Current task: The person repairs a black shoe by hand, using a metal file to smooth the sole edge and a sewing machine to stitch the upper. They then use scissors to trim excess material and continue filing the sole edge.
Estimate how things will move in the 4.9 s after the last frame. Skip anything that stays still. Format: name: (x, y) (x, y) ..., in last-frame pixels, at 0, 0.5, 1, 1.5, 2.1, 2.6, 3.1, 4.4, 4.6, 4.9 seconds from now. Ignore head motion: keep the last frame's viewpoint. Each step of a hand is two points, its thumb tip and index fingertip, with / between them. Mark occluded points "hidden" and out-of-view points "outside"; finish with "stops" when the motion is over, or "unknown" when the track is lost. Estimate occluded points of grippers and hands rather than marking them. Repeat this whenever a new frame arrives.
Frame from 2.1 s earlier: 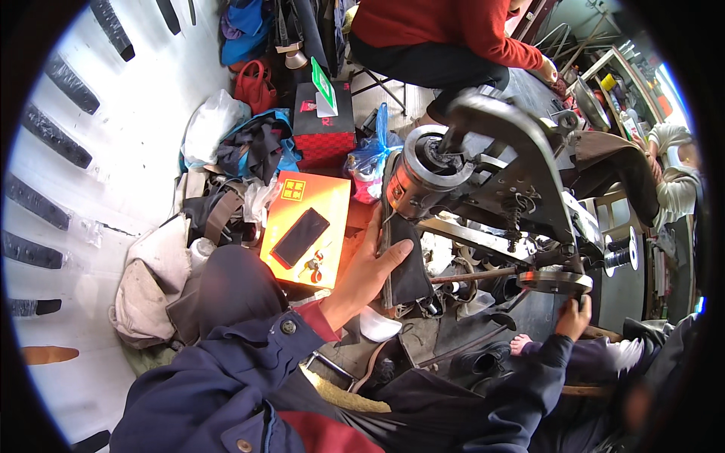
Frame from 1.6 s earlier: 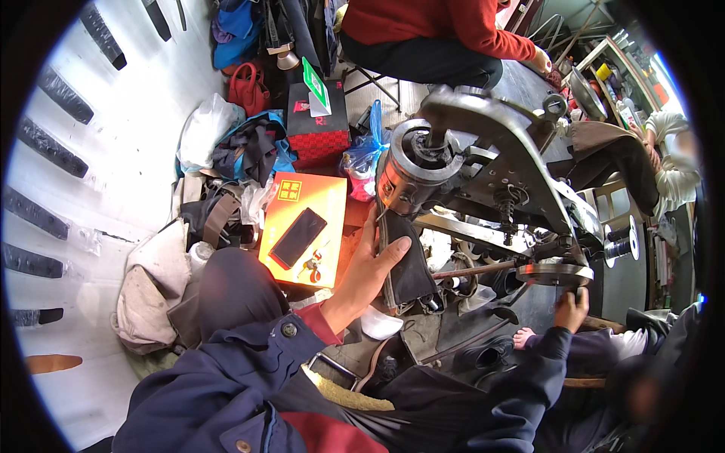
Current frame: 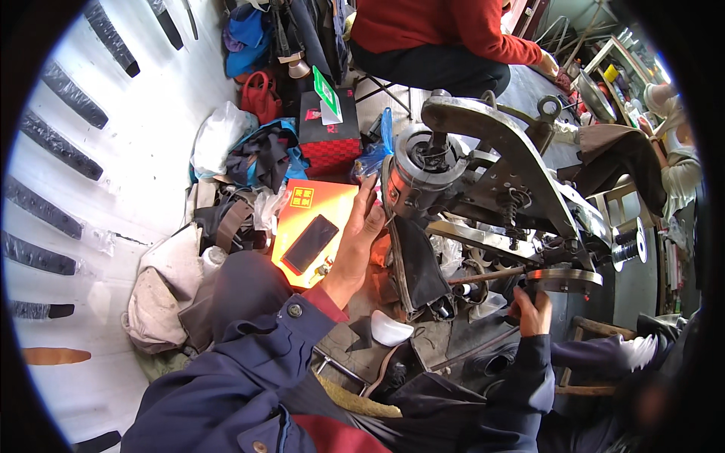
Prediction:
black slip-on shoe: (413, 247) (414, 246) (416, 247) (412, 241) (408, 241) (402, 236) (400, 234) stops
left hand: (380, 208)/(370, 174) (384, 220)/(381, 162) (403, 232)/(376, 197) (390, 213)/(402, 203) (385, 209)/(403, 204) (383, 205)/(402, 206) (383, 204)/(404, 207) (379, 193)/(405, 199) (381, 194)/(404, 203) (386, 194)/(410, 205)
right hand: (520, 287)/(520, 294) (552, 294)/(554, 294) (516, 289)/(518, 298) (581, 295)/(581, 294) (548, 292)/(548, 293) (531, 296)/(533, 300) (526, 292)/(525, 296) (558, 293)/(558, 294) (529, 289)/(528, 293) (578, 293)/(579, 290)

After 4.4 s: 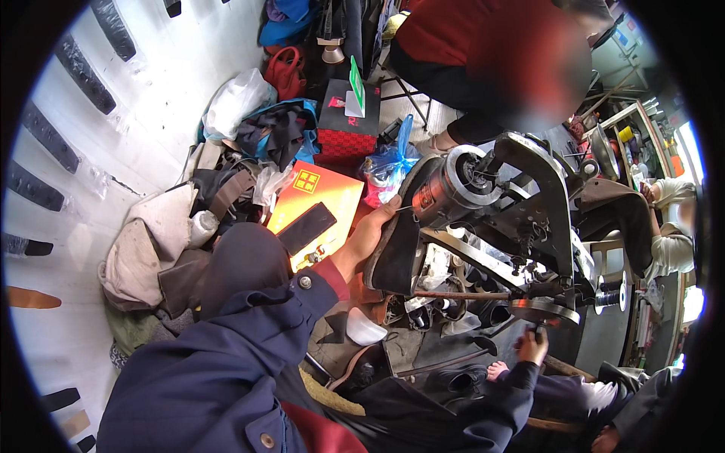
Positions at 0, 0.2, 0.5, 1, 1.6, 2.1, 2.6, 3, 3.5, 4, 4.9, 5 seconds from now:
black slip-on shoe: (400, 232) (400, 234) (403, 234) (408, 233) (387, 252) (385, 233) (387, 234) (357, 210) (343, 173) (353, 147) (341, 189) (349, 211)
left hand: (392, 195)/(414, 206) (393, 196)/(412, 209) (398, 198)/(418, 213) (405, 209)/(424, 209) (387, 205)/(403, 216) (383, 201)/(379, 191) (383, 199)/(382, 192) (357, 173)/(380, 180) (355, 151)/(354, 164) (364, 127)/(363, 140) (354, 158)/(360, 168) (356, 174)/(362, 179)
right hand: (532, 325)/(532, 326) (508, 316)/(506, 319) (551, 329)/(553, 326) (579, 327)/(564, 328) (496, 232)/(506, 223) (477, 282)/(474, 265) (457, 254)/(480, 235) (493, 398)/(500, 394) (301, 423)/(300, 422) (230, 450)/(222, 448) outside outside

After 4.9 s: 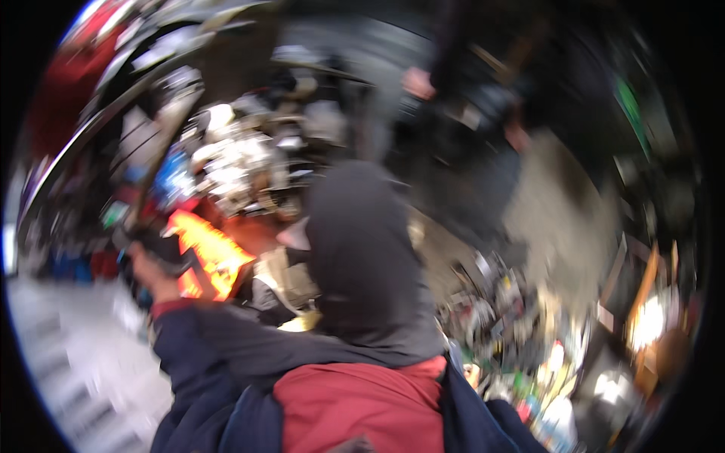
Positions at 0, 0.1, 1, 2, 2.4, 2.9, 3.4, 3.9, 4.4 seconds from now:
black slip-on shoe: (159, 249) (170, 247) (171, 228) (172, 228) (170, 228) (174, 222) stops
large metal scissors: hidden hidden (195, 236) (194, 224) (191, 228) (142, 208) (85, 212) (196, 235) (197, 223)
left hand: (133, 242)/(147, 230) (139, 243)/(150, 232) (151, 235)/(163, 221) (153, 233)/(164, 216) (152, 233)/(161, 215) (156, 230)/(166, 215) (157, 226)/(168, 211) stops
right hand: (453, 365)/(464, 362) (478, 323)/(488, 317) (190, 204)/(214, 259) (188, 190)/(210, 246) (183, 198)/(211, 251) (163, 230)/(150, 213) (107, 233)/(94, 214) (183, 213)/(223, 260) (187, 190)/(217, 246)

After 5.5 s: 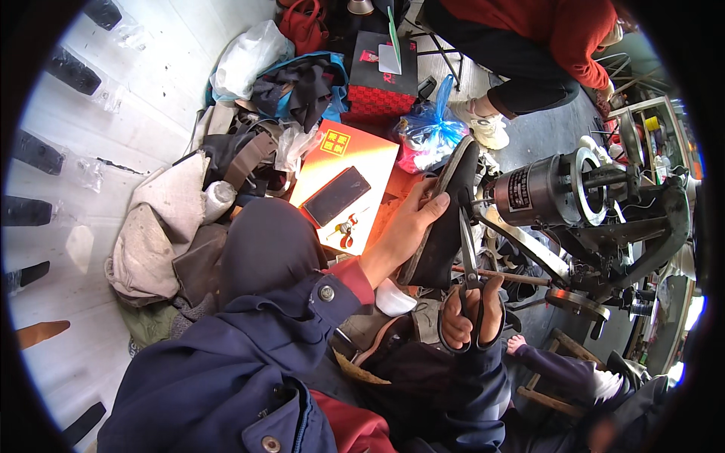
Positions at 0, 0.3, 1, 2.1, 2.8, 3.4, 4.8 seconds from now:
black slip-on shoe: (445, 217) (446, 216) (442, 211) (439, 204) (443, 192) (440, 193) (410, 226)
large metal scissors: (472, 277) (472, 279) (469, 284) (474, 287) (472, 277) (474, 269) (454, 311)
left hand: (444, 193)/(446, 184) (445, 194)/(447, 184) (437, 187)/(437, 178) (428, 179)/(439, 172) (421, 172)/(447, 169) (424, 177)/(440, 164) (399, 206)/(405, 187)
right hand: (507, 273)/(455, 312) (506, 275)/(454, 313) (505, 289)/(446, 317) (507, 300)/(447, 317) (503, 283)/(451, 306) (489, 274)/(455, 300) (480, 321)/(424, 340)

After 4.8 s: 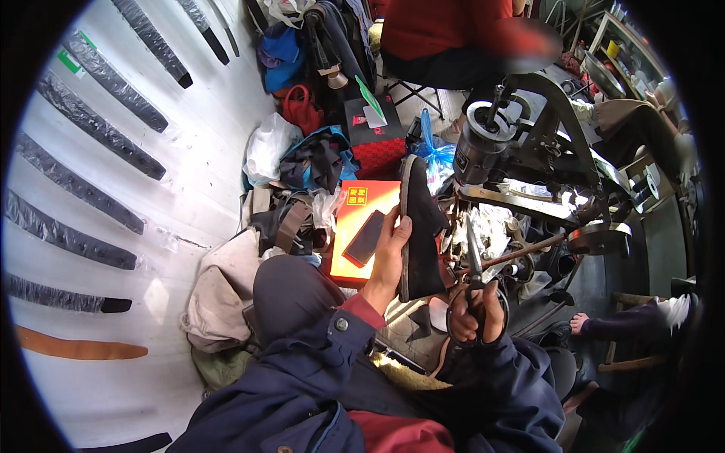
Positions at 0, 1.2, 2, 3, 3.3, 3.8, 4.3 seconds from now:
black slip-on shoe: (421, 230) (429, 242) (429, 242) (494, 313) (552, 367) (575, 389) (572, 380)
large metal scissors: (476, 280) (463, 294) (507, 279) (532, 318) (569, 362) (559, 393) (492, 282)
left hand: (405, 215)/(410, 204) (414, 225)/(428, 214) (419, 231)/(416, 209) (470, 333)/(486, 277) (471, 360)/(502, 330) (469, 361)/(489, 339) (456, 354)/(462, 347)
right hand: (501, 280)/(460, 313) (495, 281)/(457, 334) (493, 284)/(486, 296) (517, 314)/(509, 315) (558, 364)/(572, 361) (554, 386)/(555, 389) (486, 289)/(493, 288)

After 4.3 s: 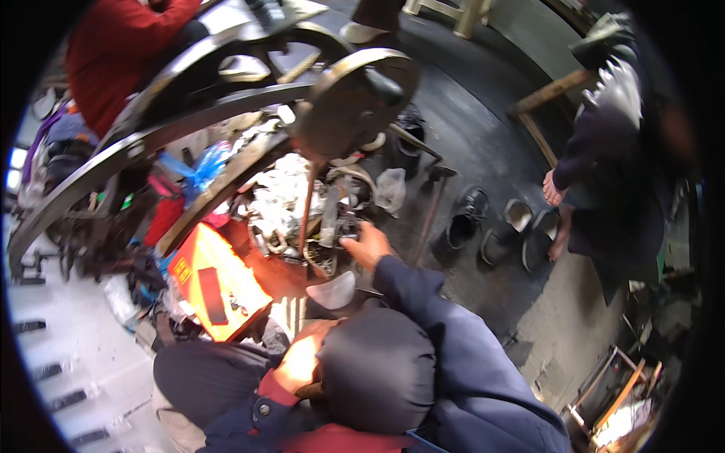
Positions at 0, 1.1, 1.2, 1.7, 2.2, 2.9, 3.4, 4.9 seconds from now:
black slip-on shoe: (505, 232) (518, 229) (522, 220) (285, 353) (237, 348) (254, 338) (251, 332) (288, 326)
left hand: (338, 347)/(346, 330) (341, 327)/(346, 299) (343, 326)/(351, 298) (271, 366)/(272, 353) (237, 367)/(230, 363) (249, 361)/(242, 356) (248, 358)/(241, 351) (276, 352)/(269, 353)
right hand: (343, 240)/(355, 229) (518, 238)/(523, 236) (533, 226)/(532, 229) (300, 373)/(292, 362) (350, 233)/(362, 227) (374, 206)/(384, 201) (339, 227)/(355, 229) (294, 346)/(301, 348)

